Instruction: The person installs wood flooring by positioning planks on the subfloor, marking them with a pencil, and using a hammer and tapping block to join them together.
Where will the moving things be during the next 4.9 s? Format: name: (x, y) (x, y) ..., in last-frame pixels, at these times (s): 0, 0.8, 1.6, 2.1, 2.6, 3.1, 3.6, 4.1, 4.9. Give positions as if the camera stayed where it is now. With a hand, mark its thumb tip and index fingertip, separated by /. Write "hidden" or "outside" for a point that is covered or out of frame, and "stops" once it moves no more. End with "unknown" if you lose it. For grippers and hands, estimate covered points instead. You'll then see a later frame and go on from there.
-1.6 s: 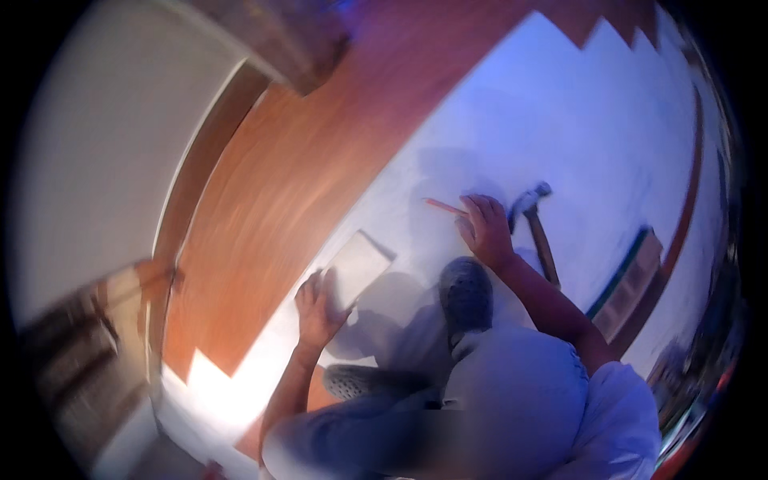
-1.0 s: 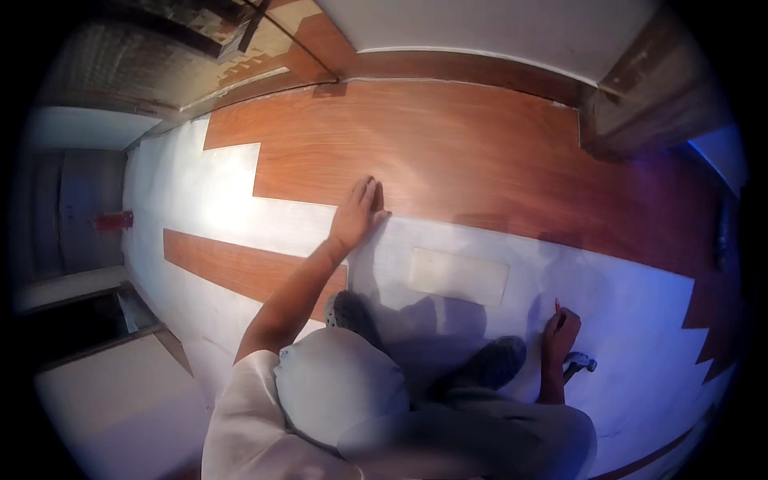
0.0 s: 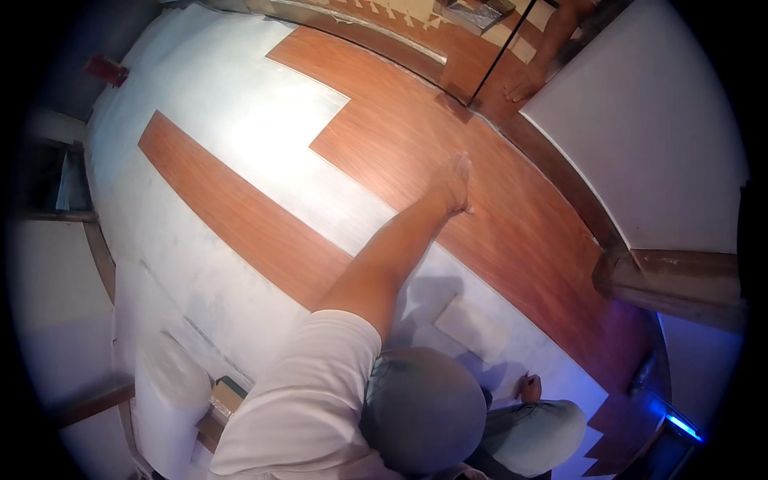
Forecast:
red pencil: (527, 377) hidden hidden hidden hidden hidden (412, 313) stops
white tapping block: (472, 328) (472, 322) (503, 350) (500, 336) (520, 355) (506, 355) stops
left hand: (474, 205)/(467, 161) (456, 220)/(459, 191) (332, 211)/(324, 188) (241, 309)/(229, 291) (336, 205)/(327, 176) (326, 205)/(330, 178) (317, 203)/(324, 179) (278, 145)/(278, 126) (262, 121)/(261, 105)
right hand: (525, 374)/(527, 381) (473, 352)/(497, 320) (498, 374)/(525, 350) (503, 375)/(525, 353) (518, 387)/(536, 373) (476, 411)/(471, 407) (408, 312)/(414, 322) (363, 207)/(364, 199) (285, 56)/(283, 52)

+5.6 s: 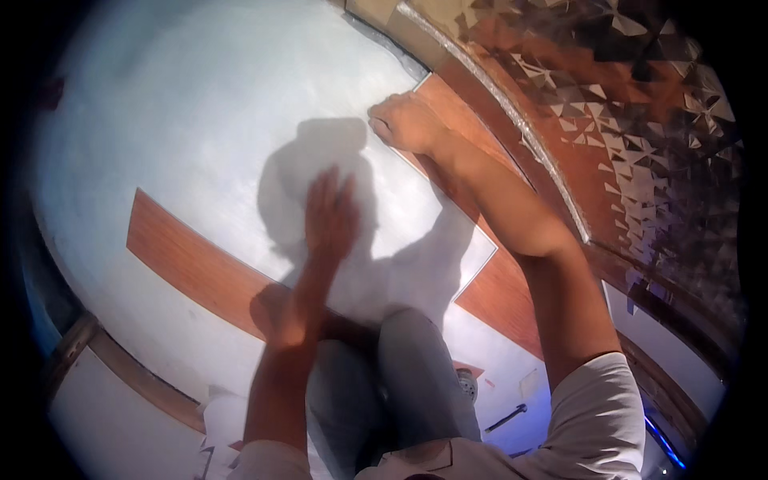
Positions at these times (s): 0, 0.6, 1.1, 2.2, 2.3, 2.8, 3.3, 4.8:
left hand: (357, 204)/(353, 176) (342, 92)/(345, 67) (337, 77)/(343, 54) (318, 29)/(312, 8) (319, 29)/(312, 8) (258, 47)/(241, 30) (258, 64)/(245, 46) (235, 93)/(230, 75)
right hand: (376, 124)/(380, 122) (358, 102)/(370, 78) (345, 75)/(367, 50) (353, 65)/(349, 37) (354, 65)/(350, 37) (355, 67)/(355, 36) (352, 74)/(345, 44) (437, 185)/(455, 167)

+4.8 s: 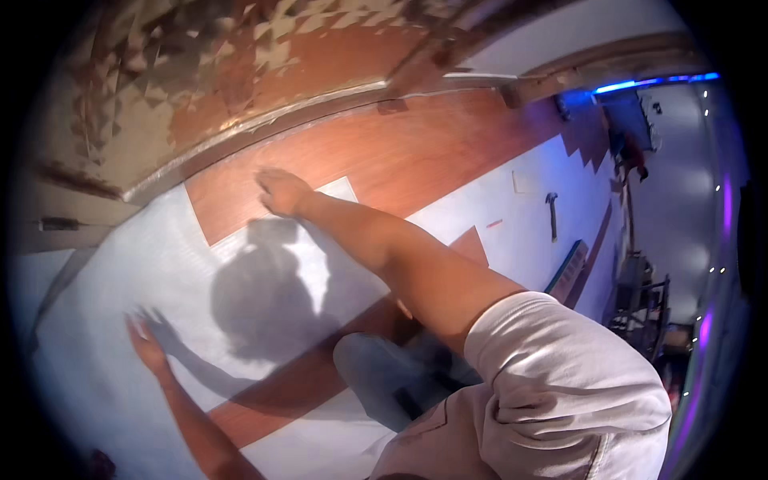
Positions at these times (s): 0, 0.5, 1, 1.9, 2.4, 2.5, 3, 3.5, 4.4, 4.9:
wood floor plank with gray underside: hidden (580, 294) (580, 294) (556, 315) (556, 310) (558, 311) (566, 314) (579, 341) (644, 308) (638, 307)
left hand: (145, 321)/(132, 317) (352, 439)/(350, 435) (348, 414)/(343, 411) (412, 377)/(397, 371) (396, 396)/(380, 394) (395, 392)/(381, 394) (352, 357)/(343, 356) (456, 290)/(452, 277) (583, 328)/(564, 312) (594, 344)/(571, 322)
right hand: (267, 205)/(262, 180) (494, 278)/(495, 279) (499, 303)/(497, 301) (477, 358)/(477, 362) (484, 357)/(483, 366) (486, 358)/(485, 368) (498, 361)/(491, 368) (553, 362)/(545, 365) (553, 305)/(543, 298) (575, 292)/(570, 284)

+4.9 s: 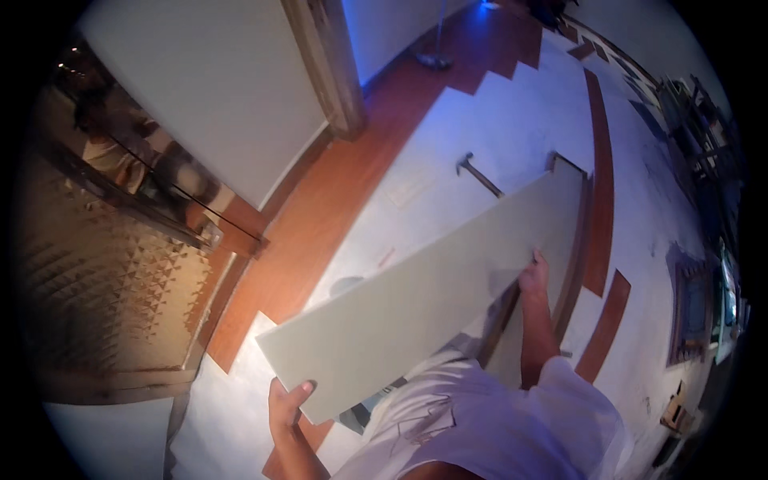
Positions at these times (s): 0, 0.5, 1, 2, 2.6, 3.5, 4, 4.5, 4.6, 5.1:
white tapping block: (408, 192) (408, 192) (408, 192) (408, 192) (408, 192) hidden hidden hidden hidden (455, 223)
wood floor plank with gray underside: (432, 294) (501, 151) (120, 103) (421, 327) (420, 292) (412, 175) (410, 157) (409, 152) (409, 153) (412, 169)
left hand: (310, 384)/(309, 363) (363, 331)/(359, 322) (198, 414)/(181, 395) (343, 386)/(336, 392) (315, 357)/(306, 369) (333, 259)/(331, 277) (348, 212)/(345, 225) (340, 219)/(337, 231) (340, 221)/(338, 231) (351, 237)/(353, 239)
right hand: (536, 247)/(529, 240) (593, 134)/(597, 107) (411, 161)/(367, 136) (472, 324)/(464, 305) (474, 267)/(469, 259) (439, 182)/(428, 182) (440, 177)/(431, 177) (414, 199)/(409, 187) (419, 207)/(412, 191) (468, 233)/(470, 213)

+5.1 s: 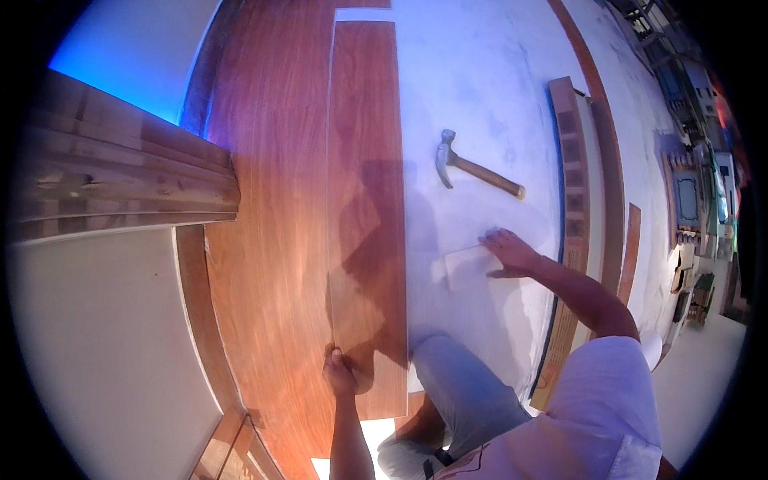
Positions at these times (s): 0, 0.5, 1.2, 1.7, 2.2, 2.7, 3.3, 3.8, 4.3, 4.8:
red pencil: (409, 366) (409, 366) (409, 366) (409, 366) (409, 366) (409, 366) (409, 366) (409, 366) (399, 355) (387, 341)
claw hammer with wooden handle: (474, 169) (482, 178) (499, 188) stops
wood floor plank with gray underside: (367, 216) (372, 205) (375, 200) (374, 195) (372, 197) (373, 202) (381, 222) (392, 264) (393, 248) (357, 143)
left hand: (337, 351)/(339, 345) (339, 348)/(350, 353) (329, 340)/(337, 341) (333, 323)/(341, 325) (333, 324)/(344, 328) (335, 325)/(347, 339) (339, 317)/(339, 316) (381, 398)/(382, 397) (421, 361)/(413, 355) (391, 343)/(390, 343)
right hand: (490, 266)/(482, 232) (474, 181)/(475, 169) (409, 193)/(406, 208) (408, 182)/(403, 195) (406, 182)/(405, 199) (407, 187)/(400, 192) (416, 266)/(425, 273) (422, 276)/(425, 274) stops

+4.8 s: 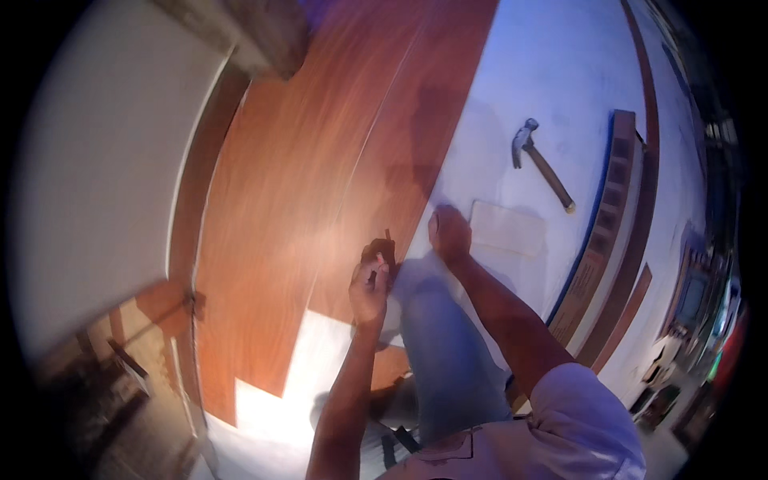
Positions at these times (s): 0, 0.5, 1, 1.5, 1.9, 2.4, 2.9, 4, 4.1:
red pencil: (382, 260) (478, 158) (501, 73) (501, 82) (506, 90) (507, 81) (520, 76) stops
wood floor plank with gray underside: (402, 156) (402, 156) (402, 156) (402, 156) (402, 156) (402, 156) (402, 156) (435, 126) (436, 125)
left hand: (384, 266)/(383, 268) (436, 147)/(430, 143) (430, 75)/(424, 52) (431, 78)/(430, 55) (425, 78)/(436, 63) (428, 70)/(440, 56) (441, 61)/(450, 46) (419, 81)/(409, 73) (419, 82)/(409, 76)
right hand: (435, 215)/(438, 214) (473, 164)/(472, 160) (505, 84)/(511, 83) (505, 93)/(513, 88) (507, 100)/(516, 95) (511, 91)/(518, 90) (485, 133)/(499, 135) (447, 219)/(435, 230) (445, 220)/(433, 231)

